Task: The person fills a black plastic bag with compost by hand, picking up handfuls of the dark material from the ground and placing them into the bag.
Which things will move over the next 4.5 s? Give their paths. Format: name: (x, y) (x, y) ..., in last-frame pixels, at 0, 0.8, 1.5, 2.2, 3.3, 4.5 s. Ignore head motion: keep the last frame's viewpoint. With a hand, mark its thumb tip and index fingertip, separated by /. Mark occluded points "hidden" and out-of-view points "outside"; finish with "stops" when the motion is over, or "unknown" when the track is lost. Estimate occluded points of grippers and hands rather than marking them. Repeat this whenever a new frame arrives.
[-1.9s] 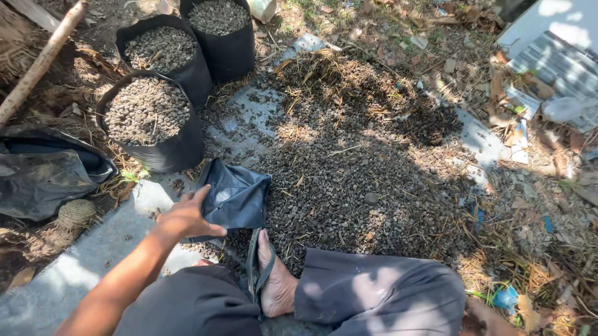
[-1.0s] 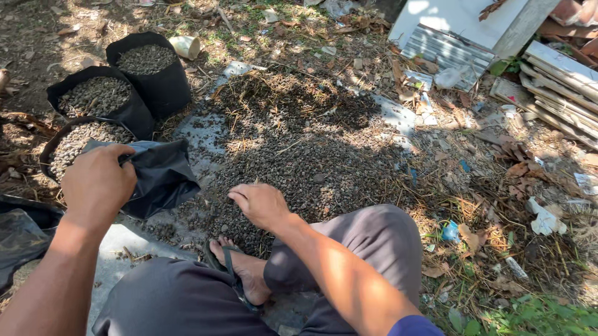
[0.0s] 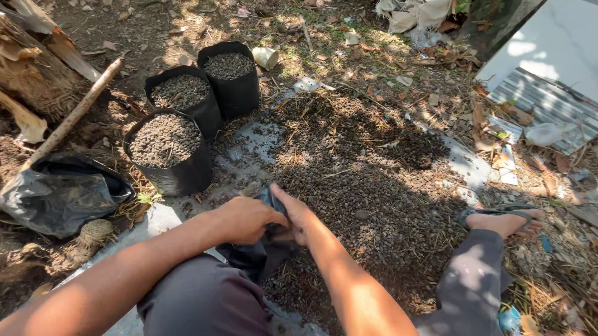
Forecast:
black plastic grow bag: (262, 245) (262, 223) (258, 211) (253, 218) (255, 227) (279, 242)
left hand: (260, 229)/(285, 225) (247, 210)/(233, 201) (227, 204)/(222, 198) (221, 207)/(218, 204) (245, 231)/(245, 231) (275, 259)/(272, 244)
right hand: (277, 190)/(274, 200) (265, 217)/(269, 209) (248, 212)/(247, 203) (241, 251)/(239, 229) (249, 212)/(256, 203) (285, 236)/(282, 229)

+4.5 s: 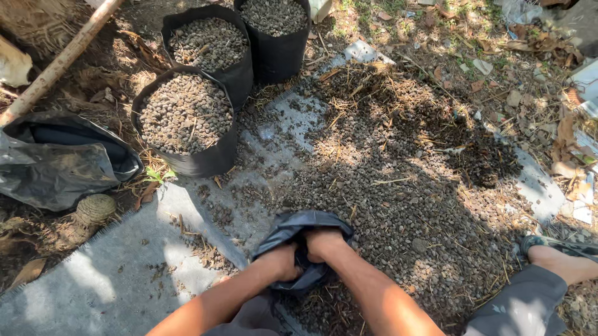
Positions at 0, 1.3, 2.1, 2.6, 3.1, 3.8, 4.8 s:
black plastic grow bag: (304, 247) (286, 243) (283, 258) (266, 257) (282, 235) (285, 222) (305, 229)
small clear plastic cup: (266, 132) (266, 132) (266, 132) (266, 132) (266, 132) (262, 131) (340, 179)
left hand: (297, 268)/(294, 245) (276, 248)/(277, 234) (291, 262)/(289, 203) (260, 216)/(256, 208) (247, 190)/(247, 187) (259, 156)/(258, 146) (329, 199)/(334, 195)
right hand: (313, 245)/(309, 232) (310, 263)/(299, 252) (315, 271)/(355, 228) (279, 236)/(281, 229) (290, 278)/(275, 263) (313, 258)/(307, 246) (348, 168)/(342, 155)

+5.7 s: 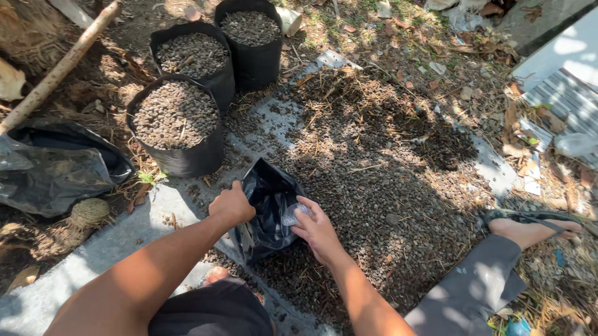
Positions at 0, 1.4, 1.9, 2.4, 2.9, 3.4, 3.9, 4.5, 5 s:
black plastic grow bag: (268, 211) (274, 216) (274, 217) (274, 216) (272, 215) (256, 217) (264, 219) (275, 219) (281, 224)
small clear plastic cup: (294, 216) (402, 228) (378, 223) (373, 224) (365, 220) (275, 208) (265, 208) (282, 223) (419, 202)
left hand: (248, 211)/(236, 187) (249, 213)/(248, 198) (249, 215)/(248, 202) (248, 213)/(244, 200) (251, 211)/(240, 191) (231, 207)/(230, 213) (236, 202)/(241, 196) (253, 206)/(247, 174) (272, 189)/(265, 185)
right hand: (298, 213)/(299, 200) (392, 228)/(401, 215) (370, 225)/(378, 210) (365, 223)/(374, 213) (372, 219)/(370, 211) (275, 215)/(278, 197) (260, 216)/(264, 196) (280, 238)/(278, 214) (414, 205)/(425, 189)

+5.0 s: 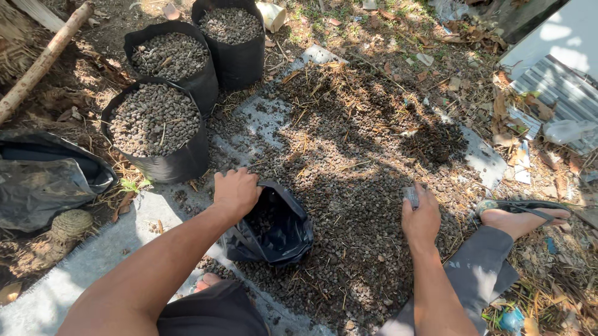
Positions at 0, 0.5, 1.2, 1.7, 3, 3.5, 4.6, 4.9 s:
small clear plastic cup: (411, 196) (383, 204) (378, 205) (382, 208) (384, 204) (384, 206) (381, 207) (374, 211)
left hand: (260, 190)/(253, 186) (264, 183)/(252, 182) (267, 188)/(265, 158) (265, 193)/(265, 164) (266, 185)/(267, 158) (264, 192)/(264, 163) (246, 219)/(224, 172) (237, 216)/(235, 172)
right hand: (407, 198)/(418, 181) (378, 209)/(383, 191) (372, 208)/(385, 190) (374, 213)/(388, 194) (375, 206)/(390, 188) (375, 211)/(390, 193) (376, 208)/(384, 195) (367, 214)/(373, 201)

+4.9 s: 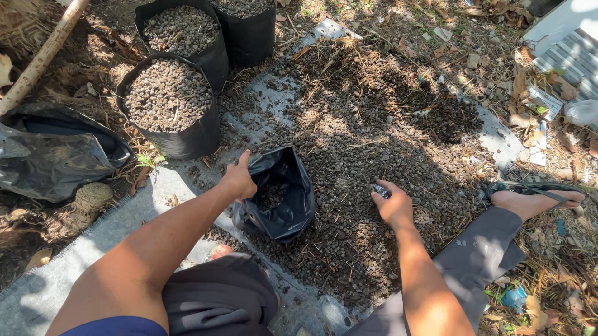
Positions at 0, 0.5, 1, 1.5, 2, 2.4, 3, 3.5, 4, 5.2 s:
black plastic grow bag: (278, 195) (275, 193) (274, 196) (275, 194) (274, 194) (273, 195) (274, 197) (275, 196) (268, 200) (267, 202)
small clear plastic cup: (381, 191) (360, 188) (289, 182) (365, 177) (401, 177) (384, 187) (368, 190) (359, 196) (276, 184) (268, 238)
left hand: (247, 192)/(245, 149) (248, 192)/(244, 151) (246, 198)/(246, 159) (247, 196)/(247, 158) (246, 196)/(248, 159) (246, 196)/(249, 159) (247, 195)/(250, 159) (247, 193)/(250, 160) (245, 190)/(242, 175) (238, 182)/(244, 167)
right hand: (374, 195)/(381, 182) (368, 188)/(364, 178) (285, 192)/(288, 167) (358, 180)/(372, 162) (395, 180)/(405, 165) (380, 193)/(388, 178) (363, 193)/(371, 184) (369, 192)/(361, 183) (273, 194)/(274, 174) (268, 248)/(264, 231)

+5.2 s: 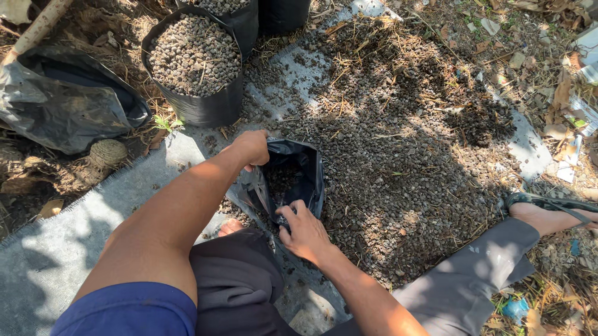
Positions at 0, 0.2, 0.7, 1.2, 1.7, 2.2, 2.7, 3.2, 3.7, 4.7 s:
black plastic grow bag: (285, 182) (287, 181) (291, 182) (292, 182) (295, 184) (295, 183) (287, 177) (281, 176) (286, 196) (293, 187)
small clear plastic cup: (283, 218) (286, 217) (294, 212) (459, 188) (438, 187) (394, 181) (379, 183) (307, 160) (363, 168) (448, 182)
left hand: (258, 157)/(265, 142) (258, 162)/(263, 146) (298, 161)/(294, 139) (287, 139)/(276, 136) (295, 151)/(297, 141) (308, 147)/(297, 147) (291, 151)/(288, 117) (289, 149)/(286, 117) (294, 150)/(287, 148) (288, 174)/(283, 116)
right hand: (282, 229)/(280, 211) (312, 219)/(308, 203) (289, 222)/(294, 201) (450, 190)/(464, 177) (437, 192)/(443, 178) (393, 189)/(395, 174) (390, 182)/(381, 171) (300, 174)/(306, 151) (281, 235)/(283, 224) (448, 176)/(465, 178)

